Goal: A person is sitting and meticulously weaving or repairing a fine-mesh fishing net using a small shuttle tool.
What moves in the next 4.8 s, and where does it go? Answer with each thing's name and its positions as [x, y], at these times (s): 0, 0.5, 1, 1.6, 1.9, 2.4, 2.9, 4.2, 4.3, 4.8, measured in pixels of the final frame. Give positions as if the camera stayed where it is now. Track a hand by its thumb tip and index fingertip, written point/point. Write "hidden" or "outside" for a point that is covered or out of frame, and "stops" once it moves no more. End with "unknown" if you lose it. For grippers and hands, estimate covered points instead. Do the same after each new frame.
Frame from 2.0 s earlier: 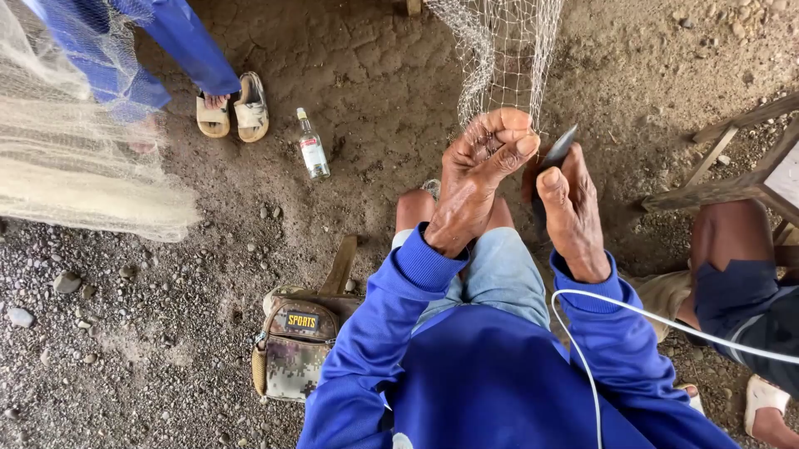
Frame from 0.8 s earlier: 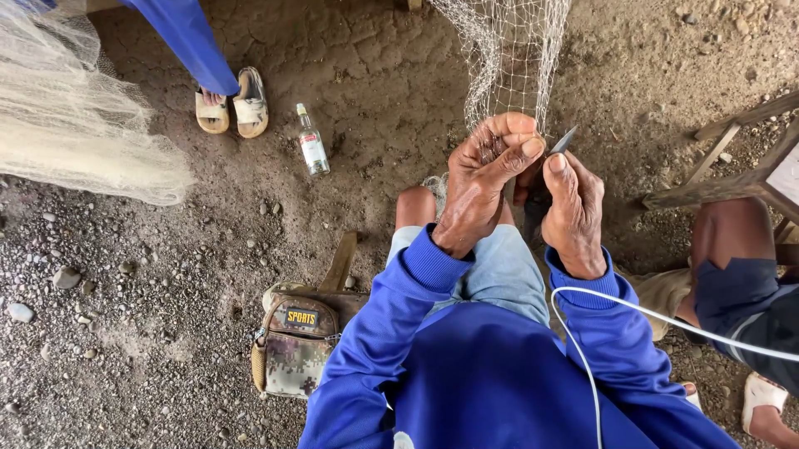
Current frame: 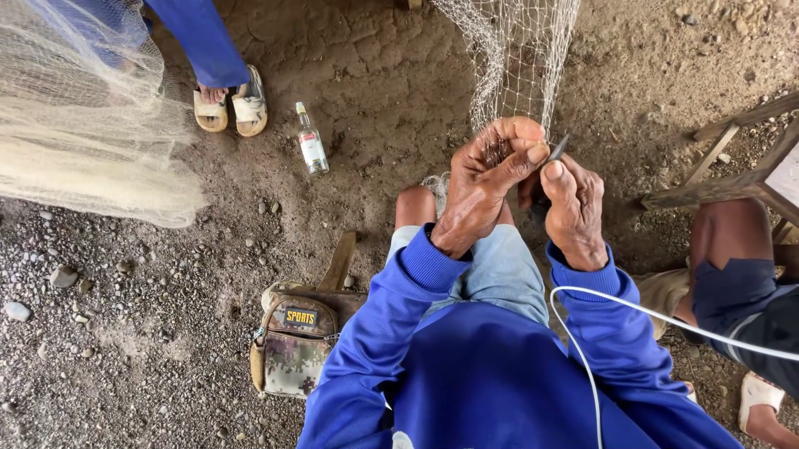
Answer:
small black-handled knife: [547, 172] [577, 171] [568, 183] [579, 176] [574, 167] [555, 167] [555, 170] [582, 169] stops
left hand: [544, 150]/[539, 133] [554, 149]/[559, 141] [543, 143]/[540, 122] [554, 136]/[543, 148] [541, 130]/[543, 140] [549, 137]/[550, 144] [548, 139]/[547, 156] [563, 154]/[563, 170] [567, 154]/[568, 173] [543, 140]/[545, 159]
right hand: [558, 164]/[532, 184] [548, 149]/[549, 139] [555, 150]/[550, 165] [553, 149]/[554, 161] [560, 173]/[562, 153] [572, 146]/[536, 172] [568, 156]/[530, 183] [559, 149]/[553, 136] [548, 150]/[552, 138] [556, 148]/[555, 159]

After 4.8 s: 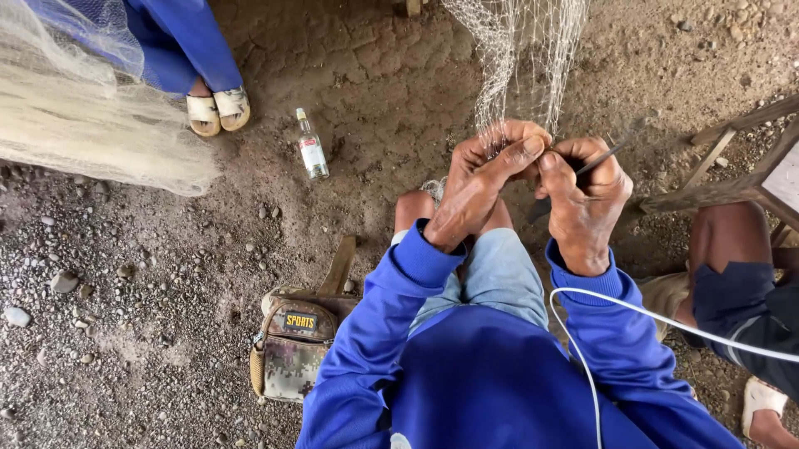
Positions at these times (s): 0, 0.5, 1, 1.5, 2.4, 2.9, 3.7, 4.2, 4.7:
small black-handled knife: [579, 172] [574, 167] [549, 166] [549, 173] [548, 178] [573, 163] [576, 172] [555, 171] [548, 172]
left hand: [537, 143]/[539, 162] [533, 134]/[537, 133] [541, 139]/[544, 128] [546, 138]/[543, 133] [547, 152]/[549, 143] [537, 154]/[545, 152] [553, 134]/[545, 149] [536, 141]/[541, 142] [543, 148]/[547, 147]
right hand: [551, 151]/[550, 162] [559, 165]/[565, 147] [550, 162]/[539, 175] [568, 166]/[539, 178] [559, 161]/[525, 197] [536, 151]/[540, 141] [548, 148]/[556, 156] [537, 185]/[544, 170] [562, 156]/[530, 156]

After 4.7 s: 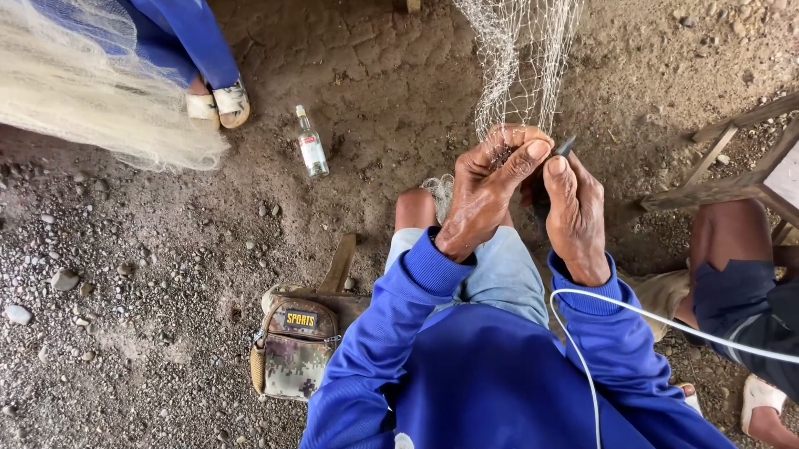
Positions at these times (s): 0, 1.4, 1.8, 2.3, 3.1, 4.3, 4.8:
small black-handled knife: [549, 172] [547, 179] [563, 195] [572, 166] [579, 161] [564, 185] [564, 179]
left hand: [544, 148]/[548, 147] [543, 155]/[545, 164] [531, 153]/[534, 168] [524, 149]/[530, 151] [545, 130]/[546, 147] [534, 145]/[537, 141] [539, 148]/[536, 142]
right hand: [563, 156]/[531, 156] [565, 168]/[540, 194] [587, 168]/[536, 153] [540, 150]/[543, 147] [543, 149]/[548, 156] [538, 171]/[543, 169] [541, 158]/[540, 162]

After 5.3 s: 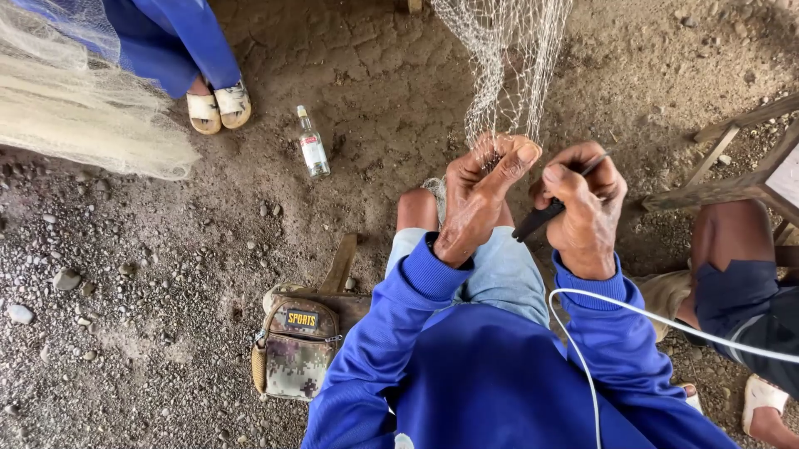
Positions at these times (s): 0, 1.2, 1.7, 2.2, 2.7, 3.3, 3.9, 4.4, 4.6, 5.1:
white fine-mesh fishing net: [509, 75] [504, 80] [504, 78] [499, 79] [502, 82] [498, 82] [492, 82] [510, 80] [522, 71] [516, 75]
small black-handled knife: [562, 196] [562, 190] [572, 191] [574, 207] [564, 198] [567, 177] [555, 182] [567, 188] [573, 187] [576, 185]
left hand: [536, 155]/[535, 162] [547, 147]/[542, 165] [531, 146]/[529, 154] [525, 149]/[525, 159] [530, 149]/[524, 167] [520, 155]/[527, 166] [508, 160]/[513, 159] [539, 151]/[534, 163] [548, 150]/[549, 166] [530, 160]/[537, 177]
right hand: [548, 170]/[549, 167] [551, 165]/[555, 161] [547, 173]/[556, 157] [546, 168]/[555, 169] [540, 162]/[544, 160] [532, 165]/[535, 152] [525, 176]/[524, 173] [540, 173]/[538, 181] [545, 170]/[545, 175] [544, 180]/[544, 187]

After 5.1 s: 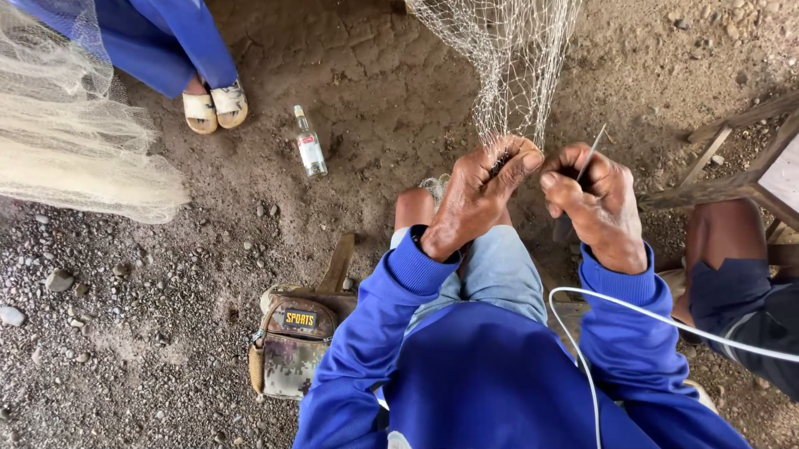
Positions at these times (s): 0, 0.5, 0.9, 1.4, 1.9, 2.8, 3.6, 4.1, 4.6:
white fine-mesh fishing net: [517, 72] [509, 74] [509, 75] [510, 77] [510, 79] [507, 84] [510, 88] [505, 84] [499, 78]
small black-handled knife: [577, 182] [554, 183] [547, 179] [545, 180] [545, 182] [548, 190] [545, 195] [554, 177] [561, 176]
left hand: [532, 156]/[538, 173] [524, 151]/[532, 150] [534, 160]/[537, 151] [536, 160]/[538, 152] [538, 162]/[539, 155] [534, 163]/[533, 165] [539, 164]/[536, 177] [524, 177]/[528, 184] [512, 162]/[511, 177]
right hand: [544, 177]/[545, 184] [571, 174]/[545, 194] [533, 182]/[541, 179] [555, 167]/[534, 181] [561, 172]/[542, 194] [566, 181]/[546, 205] [562, 182]/[533, 210] [577, 144]/[523, 140] [532, 162]/[534, 167]

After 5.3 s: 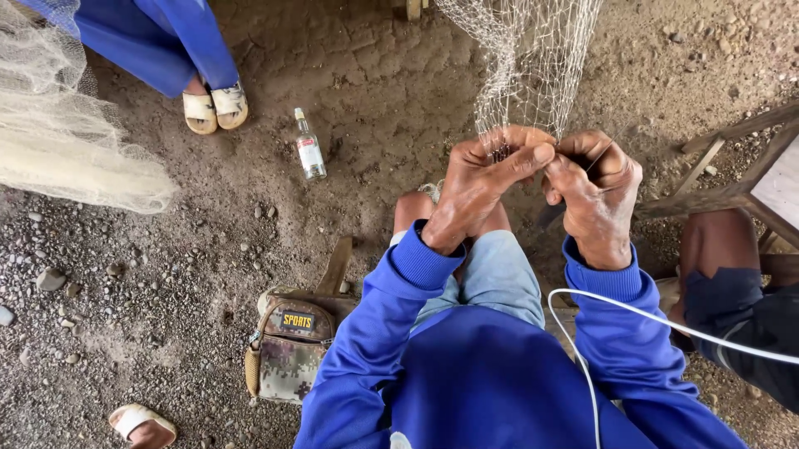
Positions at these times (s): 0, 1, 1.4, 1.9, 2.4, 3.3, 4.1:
white fine-mesh fishing net: [529, 70] [513, 84] [512, 86] [515, 90] [516, 92] [520, 93] [501, 91]
small black-handled knife: [578, 182] [552, 189] [549, 188] [551, 190] [550, 191] [546, 196] [559, 176]
left hand: [551, 147]/[554, 138] [527, 173]/[536, 172] [529, 174]/[537, 179] [538, 176]/[544, 180] [535, 178]/[543, 183] [535, 183]/[540, 198] [510, 189]/[514, 201]
right hand: [547, 158]/[555, 163] [543, 200]/[553, 187] [554, 186]/[548, 198] [570, 183]/[547, 209] [573, 183]/[547, 212] [553, 181]/[537, 212] [538, 163]/[530, 155]

